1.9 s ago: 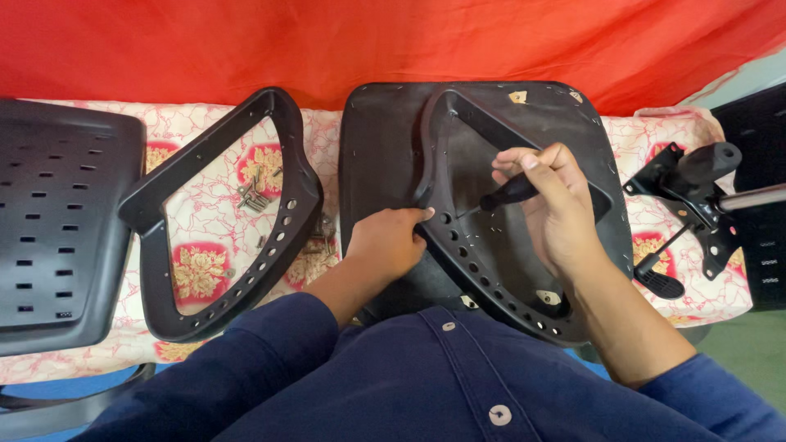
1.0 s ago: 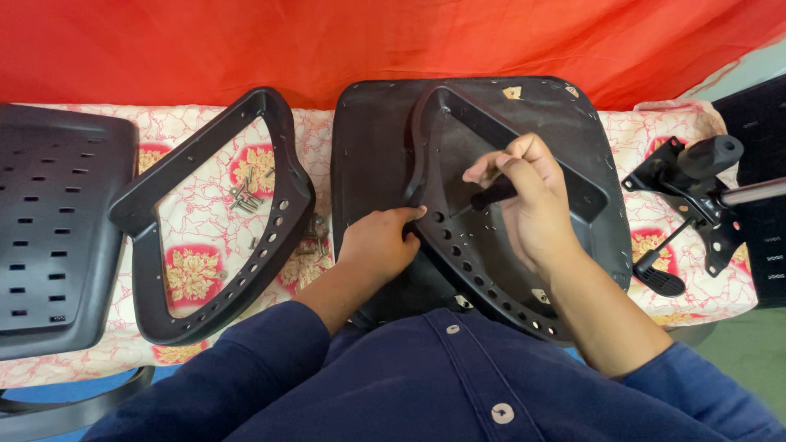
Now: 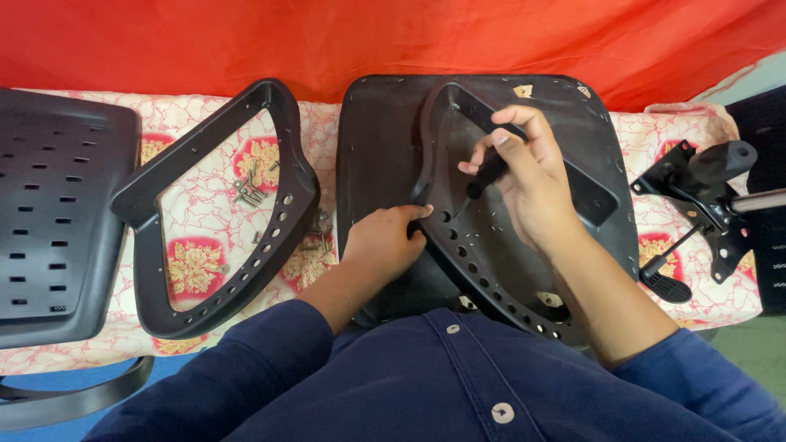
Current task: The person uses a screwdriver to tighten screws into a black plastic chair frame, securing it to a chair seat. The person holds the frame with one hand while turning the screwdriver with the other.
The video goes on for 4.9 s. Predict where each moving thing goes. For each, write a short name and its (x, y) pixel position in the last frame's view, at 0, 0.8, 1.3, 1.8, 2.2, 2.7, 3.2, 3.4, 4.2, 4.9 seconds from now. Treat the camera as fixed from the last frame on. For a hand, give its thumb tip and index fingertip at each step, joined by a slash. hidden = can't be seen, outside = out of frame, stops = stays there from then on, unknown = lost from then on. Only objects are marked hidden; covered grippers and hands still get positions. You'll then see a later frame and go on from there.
black-handled screwdriver: (481, 182) (499, 194) (494, 191) (486, 196) (486, 197) (482, 189) (490, 188) (498, 188) stops
right hand: (500, 135)/(497, 125) (506, 154)/(515, 171) (542, 160)/(516, 162) (509, 144)/(491, 162) (500, 139)/(495, 186) (506, 155)/(487, 158) (505, 138)/(515, 144) (527, 141)/(513, 156) (526, 149)/(527, 159) (550, 153)/(516, 155)

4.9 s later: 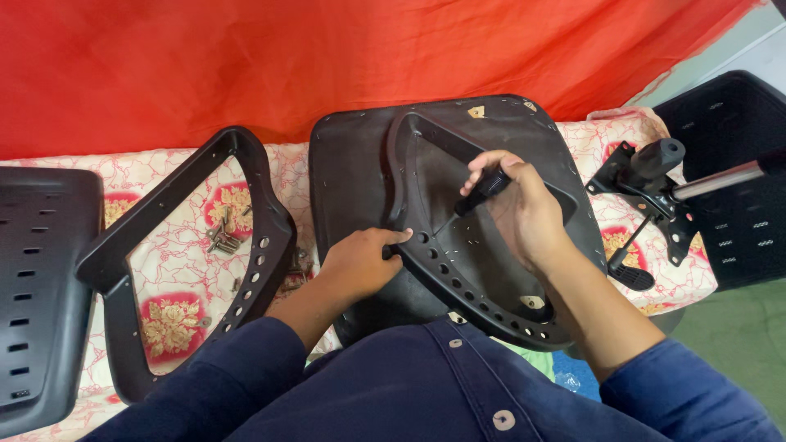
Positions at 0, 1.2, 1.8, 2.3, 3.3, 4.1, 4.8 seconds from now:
black-handled screwdriver: (470, 201) (456, 214) (465, 208) (477, 229) (466, 221) stops
right hand: (508, 162)/(478, 167) (449, 206)/(483, 194) (484, 218)/(480, 189) (478, 221)/(509, 214) (471, 219)/(497, 198) (477, 217)/(485, 203) (469, 218)/(490, 208)

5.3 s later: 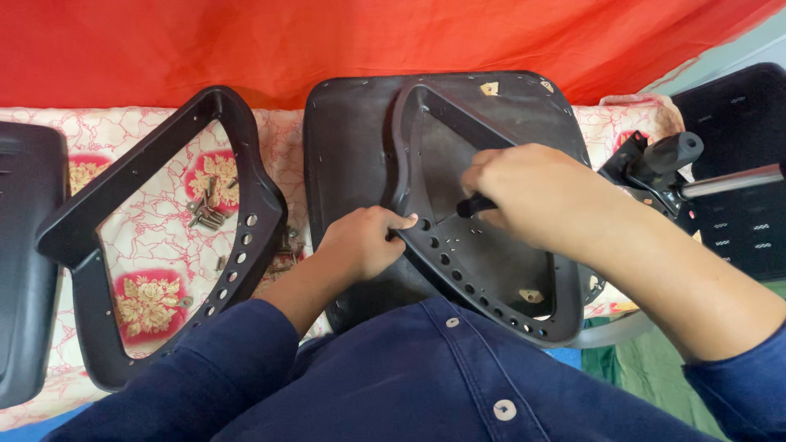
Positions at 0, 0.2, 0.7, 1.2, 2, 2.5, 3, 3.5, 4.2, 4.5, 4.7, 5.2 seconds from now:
black-handled screwdriver: (470, 206) (466, 208) (471, 207) (466, 208) (471, 208) (466, 222) (476, 222) (459, 222) (459, 226) (463, 215) (459, 218) (471, 223)
left hand: (395, 241)/(415, 219) (396, 242)/(415, 222) (396, 243)/(413, 222) (396, 241)/(413, 221) (397, 240)/(406, 224) (400, 237)/(404, 230) (402, 236)/(406, 233) (392, 240)/(405, 229) (398, 235)/(404, 231) (398, 238)/(409, 226) (395, 240)/(410, 227) (407, 235)/(401, 235)
right hand: (489, 224)/(475, 195) (479, 225)/(472, 203) (475, 211)/(492, 190) (474, 212)/(476, 192) (486, 216)/(485, 195) (474, 224)/(485, 215) (501, 236)/(498, 192) (477, 228)/(470, 216) (477, 240)/(482, 212) (481, 223)/(474, 210) (470, 228)/(466, 213) (478, 229)/(494, 218)

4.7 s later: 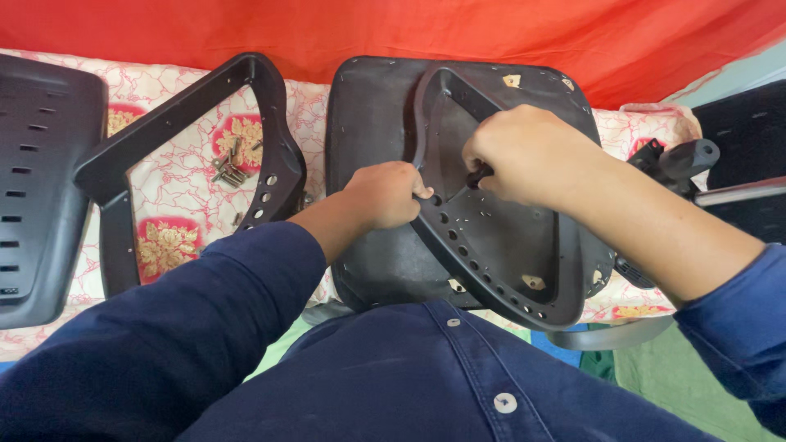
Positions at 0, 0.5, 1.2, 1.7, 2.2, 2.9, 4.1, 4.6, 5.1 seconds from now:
black-handled screwdriver: (476, 178) (488, 187) (470, 189) (470, 195) (476, 183) (486, 182) (461, 185) (470, 181) (462, 181)
left hand: (411, 205)/(427, 195) (424, 201)/(418, 203) (412, 206)/(422, 201) (418, 202)/(421, 203) (398, 222)/(429, 200) (415, 205)/(430, 194) (412, 238)/(430, 195) (403, 237)/(429, 196) (406, 235)/(431, 195)
right hand: (487, 188)/(484, 174) (494, 192)/(511, 183) (492, 188)/(473, 182) (490, 195)/(496, 179) (496, 191)/(504, 177) (502, 198)/(501, 172) (482, 181)/(493, 167) (485, 192)/(474, 178) (477, 179)/(474, 172)

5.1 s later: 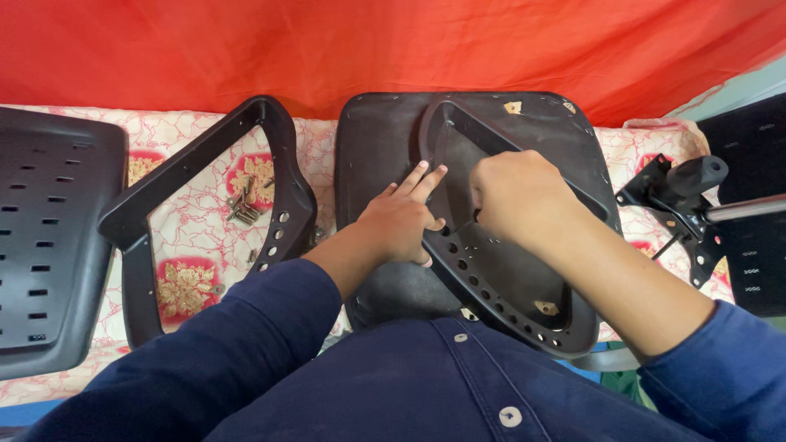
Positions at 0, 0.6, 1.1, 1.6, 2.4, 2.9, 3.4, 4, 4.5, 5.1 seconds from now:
black-handled screwdriver: (476, 216) (489, 215) (488, 216) (487, 215) (584, 232) (548, 238) (545, 234) (542, 236) (536, 242) (537, 245)
small silver screw: hidden hidden hidden hidden hidden (496, 229) (487, 212) (493, 174) (483, 178) (481, 185)
left hand: (422, 270)/(445, 229) (425, 270)/(443, 230) (426, 270)/(444, 232) (427, 273)/(444, 232) (433, 271)/(446, 232) (434, 271)/(447, 232) (438, 271)/(447, 233) (456, 213)/(459, 169) (484, 186)/(481, 176) (479, 188)/(479, 193)
right hand: (491, 214)/(487, 207) (506, 227)/(500, 207) (503, 225)/(493, 211) (494, 218)/(500, 212) (588, 241)/(599, 230) (549, 250)/(556, 238) (555, 246)/(559, 239) (568, 241)/(553, 242) (562, 248)/(547, 248) (560, 250)/(547, 250)

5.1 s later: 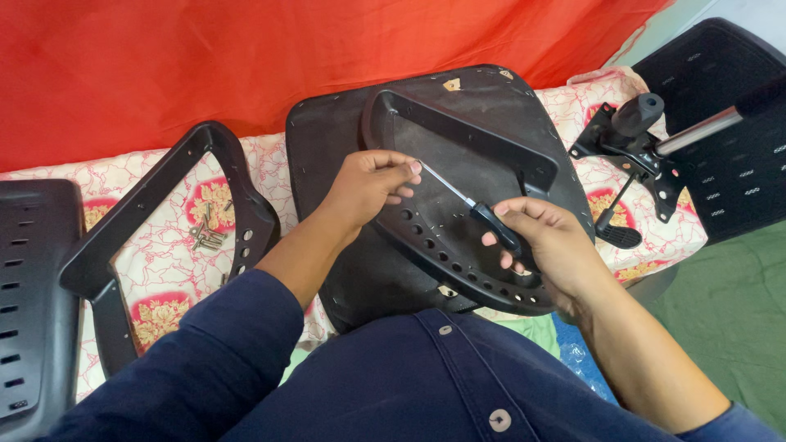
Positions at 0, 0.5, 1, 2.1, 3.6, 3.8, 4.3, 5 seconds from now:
black-handled screwdriver: (481, 214) (493, 215) (480, 206) (428, 101) (410, 107) (408, 107) (403, 117) (390, 118)
small silver screw: (418, 162) (410, 203) (407, 214) (385, 146) (379, 148) stops
left hand: (416, 166)/(419, 170) (406, 208)/(409, 208) (393, 219)/(405, 179) (393, 213)/(367, 137) stops
right hand: (504, 214)/(492, 216) (517, 218)/(505, 211) (511, 216)/(496, 195) (433, 93)/(441, 65) (410, 106)/(417, 77) (405, 105)/(414, 76) (387, 93)/(387, 86) (383, 68)/(400, 81)

